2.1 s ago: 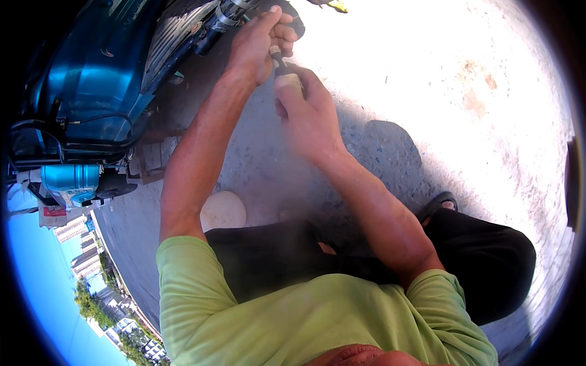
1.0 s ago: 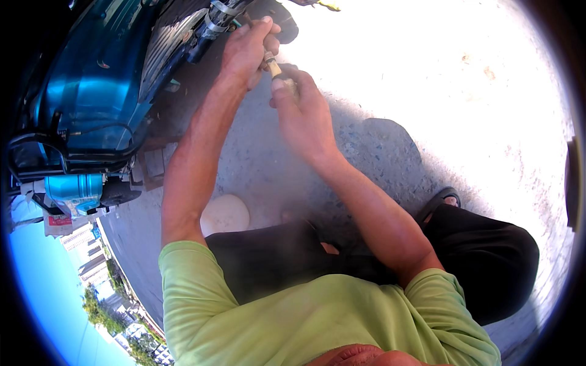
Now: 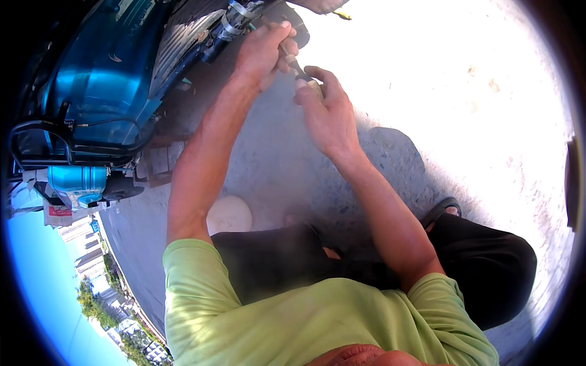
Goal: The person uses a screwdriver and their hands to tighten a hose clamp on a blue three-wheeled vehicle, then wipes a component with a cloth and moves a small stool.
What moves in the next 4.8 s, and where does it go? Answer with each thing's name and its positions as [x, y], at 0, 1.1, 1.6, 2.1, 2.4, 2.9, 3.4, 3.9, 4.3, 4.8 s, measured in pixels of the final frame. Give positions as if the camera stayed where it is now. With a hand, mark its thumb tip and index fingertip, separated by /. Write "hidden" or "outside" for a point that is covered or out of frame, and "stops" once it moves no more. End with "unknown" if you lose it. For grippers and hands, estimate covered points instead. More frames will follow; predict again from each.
screwdriver with cream and black handle: [299, 73] [298, 73] [291, 74] [291, 76] [299, 74] [298, 72] [295, 75] [295, 71] [294, 74] [281, 81]
left hand: [288, 24]/[293, 34] [281, 26]/[288, 34] [279, 24]/[288, 33] [280, 23]/[288, 32] [282, 23]/[289, 32] [281, 23]/[289, 32] [279, 23]/[286, 32] [277, 22]/[284, 31] [280, 28]/[287, 36] [264, 41]/[275, 48]
right hand: [310, 78]/[303, 75] [304, 81]/[305, 75] [293, 82]/[289, 79] [306, 77]/[290, 82] [313, 74]/[292, 82] [311, 74]/[295, 78] [309, 75]/[293, 80] [304, 79]/[296, 78] [305, 82]/[290, 86] [285, 104]/[292, 74]

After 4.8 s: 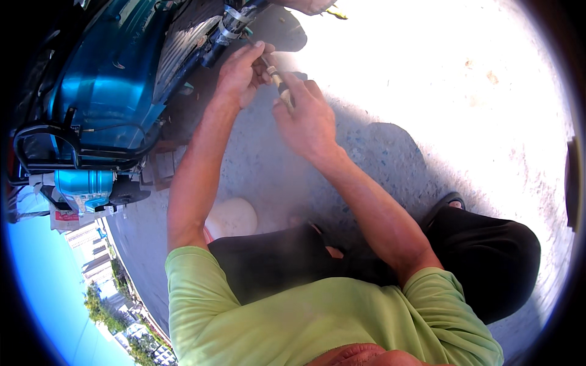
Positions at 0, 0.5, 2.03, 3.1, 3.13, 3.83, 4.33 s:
screwdriver with cream and black handle: [278, 82] [276, 85] [273, 83] [282, 89] [281, 92] [255, 113] [235, 108]
left hand: [260, 44]/[272, 50] [256, 42]/[270, 47] [262, 40]/[268, 48] [279, 49]/[288, 61] [282, 56]/[292, 66] [268, 95]/[267, 100] [234, 72]/[245, 82]
right hand: [282, 103]/[289, 74] [277, 107]/[283, 73] [281, 74]/[263, 92] [276, 89]/[269, 107] [275, 97]/[272, 115] [219, 349]/[173, 305] [263, 0]/[300, 5]

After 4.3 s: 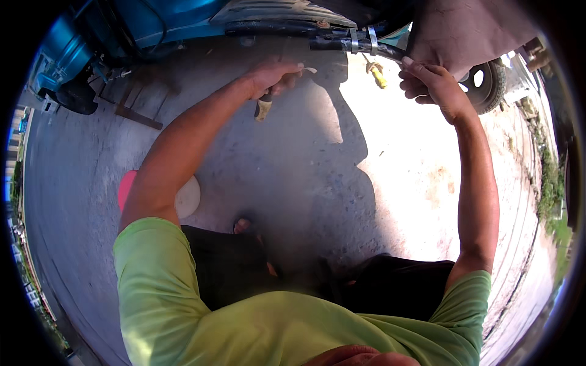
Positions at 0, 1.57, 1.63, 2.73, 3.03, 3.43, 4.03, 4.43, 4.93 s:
screwdriver with cream and black handle: [271, 91] [295, 78] [294, 78] [299, 81] stops
left hand: [301, 65]/[297, 78] [325, 26]/[322, 52] [325, 27]/[322, 53] [324, 27]/[325, 58] [323, 27]/[326, 60] [320, 28]/[325, 61] stops
right hand: [407, 61]/[405, 77] [407, 47]/[398, 44] [409, 48]/[398, 44] [380, 43]/[369, 48] [377, 43]/[369, 49] [375, 45]/[369, 52] [375, 45]/[370, 53] [375, 38]/[369, 47] [369, 36]/[365, 45]

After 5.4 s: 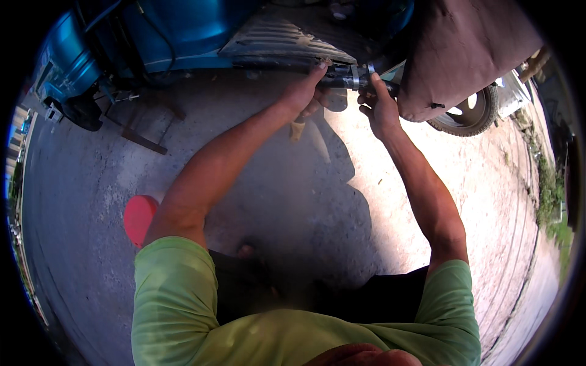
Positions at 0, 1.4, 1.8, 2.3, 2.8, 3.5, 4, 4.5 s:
brown fabric cover: [462, 50] [494, 54] [497, 71] [500, 76] [500, 87] [507, 85] [538, 67] hidden
right hand: [375, 75]/[367, 85] [446, 68]/[449, 73] [445, 68]/[447, 73] [445, 66]/[446, 73] [443, 67]/[443, 73] [444, 66]/[446, 71] [514, 65]/[498, 49] unknown

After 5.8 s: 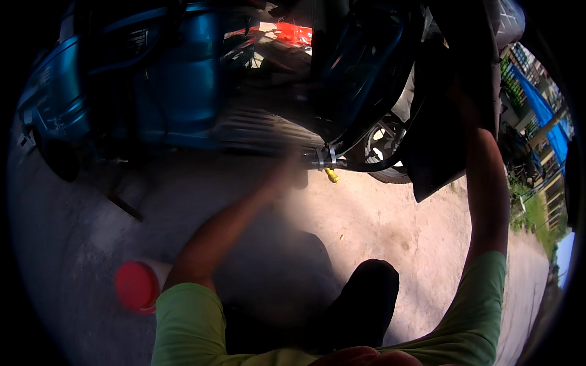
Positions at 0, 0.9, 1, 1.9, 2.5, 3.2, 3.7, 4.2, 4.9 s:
screwdriver with cream and black handle: hidden [280, 200] [273, 199] [271, 198] [273, 196] [271, 196] stops
brown fabric cover: [453, 96] [442, 108] [436, 108] [445, 123] [446, 124] [444, 124] [443, 124] [457, 129] [445, 125]
left hand: [292, 148]/[295, 172] [287, 149]/[291, 173] [282, 150]/[285, 173] [279, 150]/[284, 176] [279, 149]/[284, 176] [278, 150]/[283, 175] [278, 150]/[283, 175] [282, 151]/[287, 174] [277, 152]/[281, 175]
right hand: [444, 47]/[416, 42] [446, 44]/[427, 35] [444, 43]/[425, 35] [424, 64]/[409, 61] [423, 62]/[411, 69] [441, 64]/[418, 69] [441, 67]/[416, 68] [471, 56]/[474, 41] [449, 39]/[441, 35]

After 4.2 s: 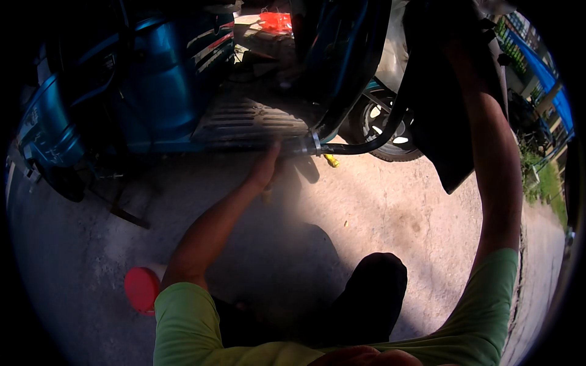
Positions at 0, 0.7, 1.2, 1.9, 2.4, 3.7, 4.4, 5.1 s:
brown fabric cover: [453, 93] [439, 91] [446, 94] [472, 107] [455, 104] [438, 91] [406, 94] [411, 86]
right hand: [451, 2]/outside outside outside [477, 6]/[467, 8] outside/[425, 1] [407, 30]/[398, 40] [372, 107]/[371, 116] [375, 106]/[373, 114]

